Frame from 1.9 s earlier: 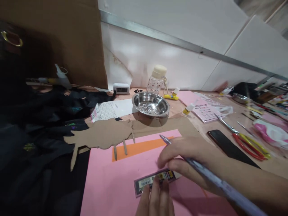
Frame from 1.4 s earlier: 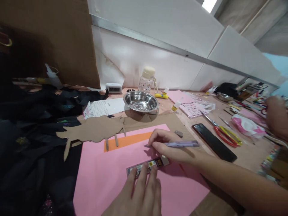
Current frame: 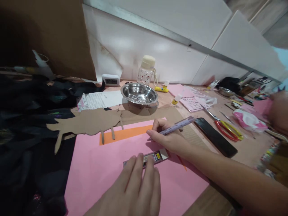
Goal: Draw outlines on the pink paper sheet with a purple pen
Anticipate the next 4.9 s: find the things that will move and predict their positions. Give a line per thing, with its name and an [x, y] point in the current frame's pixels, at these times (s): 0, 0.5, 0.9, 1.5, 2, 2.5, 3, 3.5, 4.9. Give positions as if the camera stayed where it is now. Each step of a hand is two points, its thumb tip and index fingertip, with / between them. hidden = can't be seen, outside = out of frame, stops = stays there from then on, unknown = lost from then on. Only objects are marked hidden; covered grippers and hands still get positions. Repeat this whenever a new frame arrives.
purple pen: [173, 128] [182, 168] [177, 154] [170, 136] stops
clear pencil lead case: [146, 160] [147, 150] [154, 136] [163, 117] stops
left hand: [146, 186]/[153, 170] [137, 165]/[148, 151] [155, 190]/[162, 173] [150, 192]/[156, 175] [148, 184]/[155, 175] [148, 186]/[155, 176] [148, 184]/[155, 175] [150, 185]/[156, 177] [149, 188]/[155, 178]
right hand: [143, 132]/[155, 136] [156, 153]/[158, 161] unknown

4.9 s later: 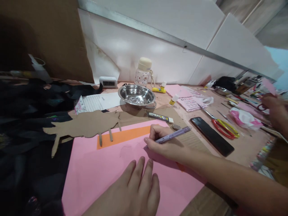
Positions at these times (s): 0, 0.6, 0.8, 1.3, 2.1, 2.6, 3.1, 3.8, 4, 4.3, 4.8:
purple pen: [169, 137] [170, 137] [172, 135] [172, 135] [173, 134] [182, 148] [175, 153] [177, 156] stops
left hand: [147, 189]/[154, 178] [147, 189]/[153, 178] [147, 189]/[154, 178] [146, 191]/[154, 177] [146, 192]/[154, 177] [158, 170]/[149, 174] [166, 190]/[161, 188] [166, 188]/[161, 191] stops
right hand: [144, 141]/[154, 143] [145, 140]/[155, 142] [148, 136]/[158, 140] [150, 135]/[159, 139] [148, 135]/[159, 139] [148, 172]/[166, 158] [181, 110]/[194, 134] [182, 114]/[198, 137] [183, 113]/[198, 137] [182, 116]/[198, 136] [184, 112]/[197, 137]

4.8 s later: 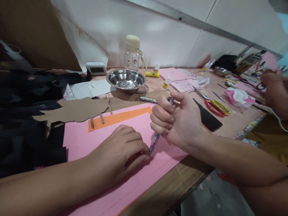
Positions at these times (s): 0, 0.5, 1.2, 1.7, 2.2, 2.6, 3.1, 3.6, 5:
purple pen: [160, 129] [170, 113] [171, 106] [165, 120] [142, 135] [149, 134] [150, 132] [154, 125] [155, 113]
small gray eraser: hidden hidden [165, 103] [152, 114] [134, 129] [135, 130] hidden hidden [153, 103]
left hand: [150, 155]/[146, 160] [145, 165]/[139, 173] unknown
right hand: [167, 88]/[178, 111] [166, 90]/[155, 118] [176, 108]/[166, 108] [151, 116]/[150, 119] [139, 129]/[133, 134] [141, 126]/[136, 133] [145, 126]/[140, 133] [150, 117]/[145, 122] [129, 118]/[142, 119]

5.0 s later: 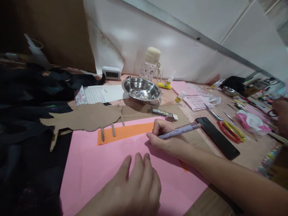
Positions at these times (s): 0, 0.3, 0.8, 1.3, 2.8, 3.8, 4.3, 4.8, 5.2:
left hand: [150, 190]/[150, 168] [146, 190]/[150, 170] [148, 191]/[151, 169] [150, 186]/[150, 169] [158, 195]/[152, 169] [156, 192]/[153, 168] [155, 194]/[153, 170] [155, 194]/[152, 169] [158, 193]/[154, 168]
right hand: [143, 134]/[156, 137] [142, 135]/[156, 137] [143, 135]/[156, 137] [144, 135]/[158, 137] [146, 136]/[158, 138] [147, 135]/[159, 138] [149, 134]/[160, 137] [150, 134]/[161, 137] [148, 135]/[160, 139]

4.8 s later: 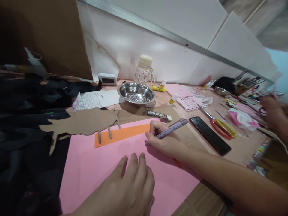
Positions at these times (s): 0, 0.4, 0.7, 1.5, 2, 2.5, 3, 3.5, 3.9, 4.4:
purple pen: [167, 131] [166, 133] [168, 131] [167, 132] [179, 135] [168, 137] [170, 134] [171, 133] [168, 136] [171, 134]

